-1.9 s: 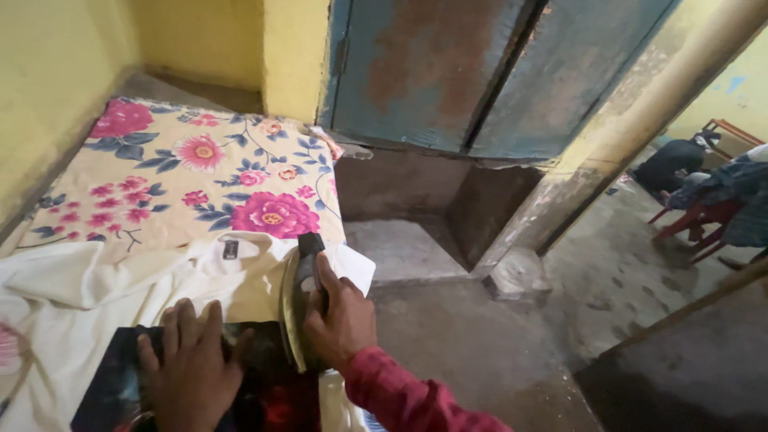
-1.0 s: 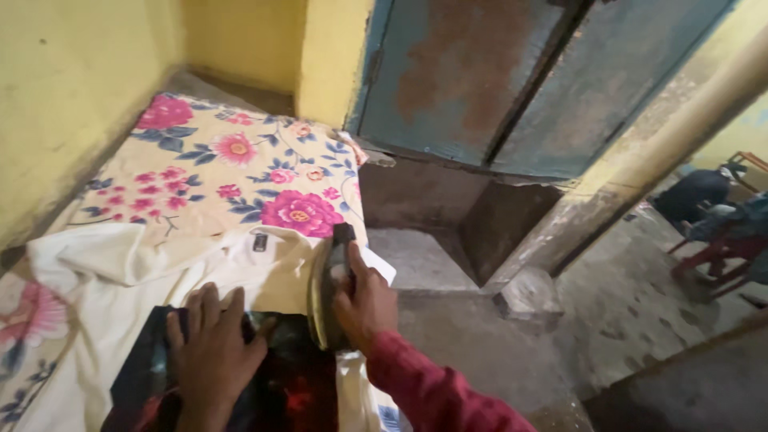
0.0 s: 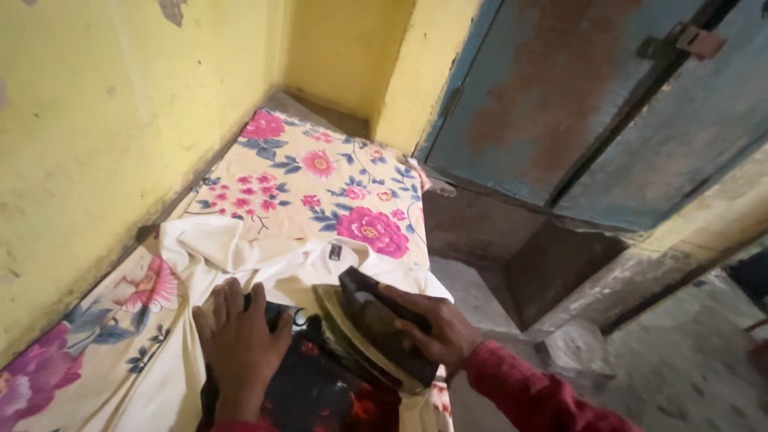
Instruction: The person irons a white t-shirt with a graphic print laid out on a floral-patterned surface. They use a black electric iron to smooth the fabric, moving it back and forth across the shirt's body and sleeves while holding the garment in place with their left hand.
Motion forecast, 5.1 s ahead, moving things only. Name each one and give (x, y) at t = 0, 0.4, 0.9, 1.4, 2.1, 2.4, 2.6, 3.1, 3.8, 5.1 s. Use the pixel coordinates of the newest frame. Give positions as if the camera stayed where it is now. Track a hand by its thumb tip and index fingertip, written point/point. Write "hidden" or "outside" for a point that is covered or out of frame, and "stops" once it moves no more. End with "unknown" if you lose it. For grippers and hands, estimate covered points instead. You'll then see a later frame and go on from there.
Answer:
black electric iron: (374, 332) (358, 324) (355, 321) (335, 320) (313, 301) (316, 301) (311, 296) (307, 293) (305, 276) (320, 287)
left hand: (287, 316)/(254, 288) (285, 315)/(253, 283) (280, 312)/(253, 285) (268, 308)/(251, 288) (263, 312)/(247, 280) (253, 305)/(242, 282) (250, 309)/(243, 285) (242, 303)/(237, 285) (239, 298)/(237, 285) (236, 293)/(235, 279)
right hand: (402, 325)/(383, 285) (381, 314)/(359, 277) (378, 309)/(356, 272) (357, 312)/(334, 273) (329, 286)/(304, 250) (337, 293)/(307, 258) (333, 286)/(303, 252) (334, 289)/(304, 257) (329, 276)/(303, 244) (346, 284)/(322, 254)

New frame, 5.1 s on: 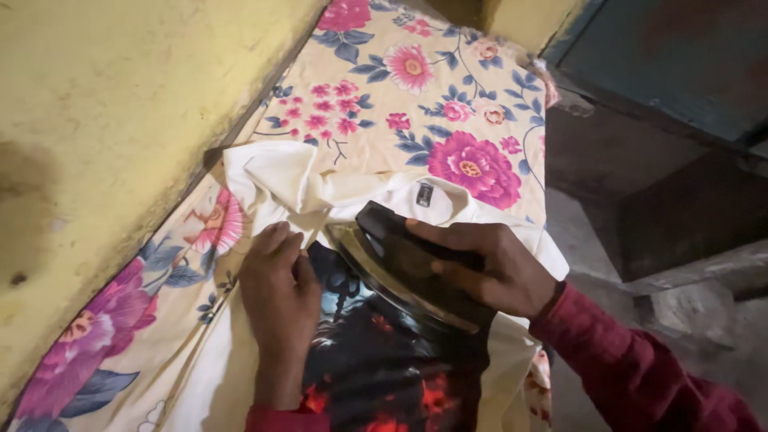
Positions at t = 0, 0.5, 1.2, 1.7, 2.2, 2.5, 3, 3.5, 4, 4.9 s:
black electric iron: (402, 271) (394, 268) (371, 256) (367, 251) (368, 249) (365, 246) (380, 241) (345, 233) (355, 214) (338, 218)
white t-shirt with graphic print: (378, 330) (378, 330) (370, 259) (373, 230) (374, 225) (362, 250) stops
left hand: (297, 254)/(298, 236) (299, 259)/(301, 242) (305, 179)/(300, 181) (255, 147)/(263, 136) (234, 120)/(226, 79) (275, 168)/(254, 135) (312, 250)/(298, 213) (302, 258)/(274, 208) (303, 244)/(285, 207) (271, 229)/(270, 192)
right hand: (438, 273)/(410, 224) (423, 264)/(399, 221) (418, 268)/(399, 238) (416, 258)/(393, 237) (417, 267)/(396, 230) (413, 259)/(392, 233) (418, 252)/(398, 208) (364, 224)/(361, 165) (355, 189)/(368, 137) (351, 206)/(350, 149)

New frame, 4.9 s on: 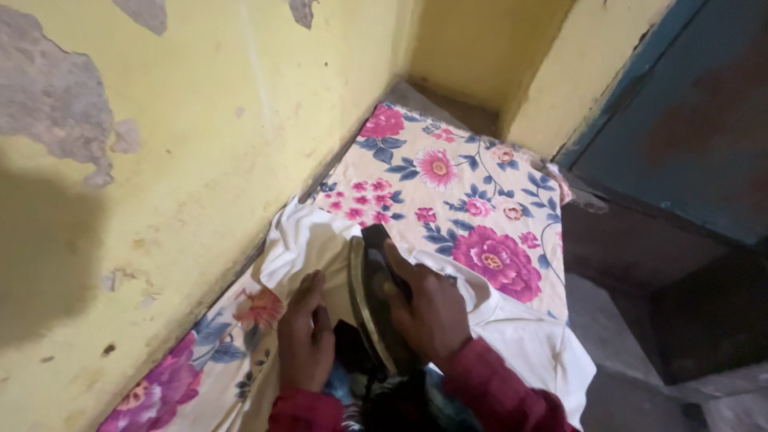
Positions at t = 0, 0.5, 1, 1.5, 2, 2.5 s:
black electric iron: (378, 300) (387, 321) (375, 290) (378, 306) (384, 313) (380, 324)
left hand: (318, 308)/(320, 275) (310, 307)/(307, 277) (309, 306)/(307, 276) (299, 303)/(303, 277) (323, 296)/(325, 280) (303, 290)/(316, 277)
right hand: (389, 289)/(390, 242) (400, 315)/(398, 269) (384, 281)/(383, 240) (384, 286)/(384, 256) (387, 296)/(388, 270) (383, 307)/(387, 275)

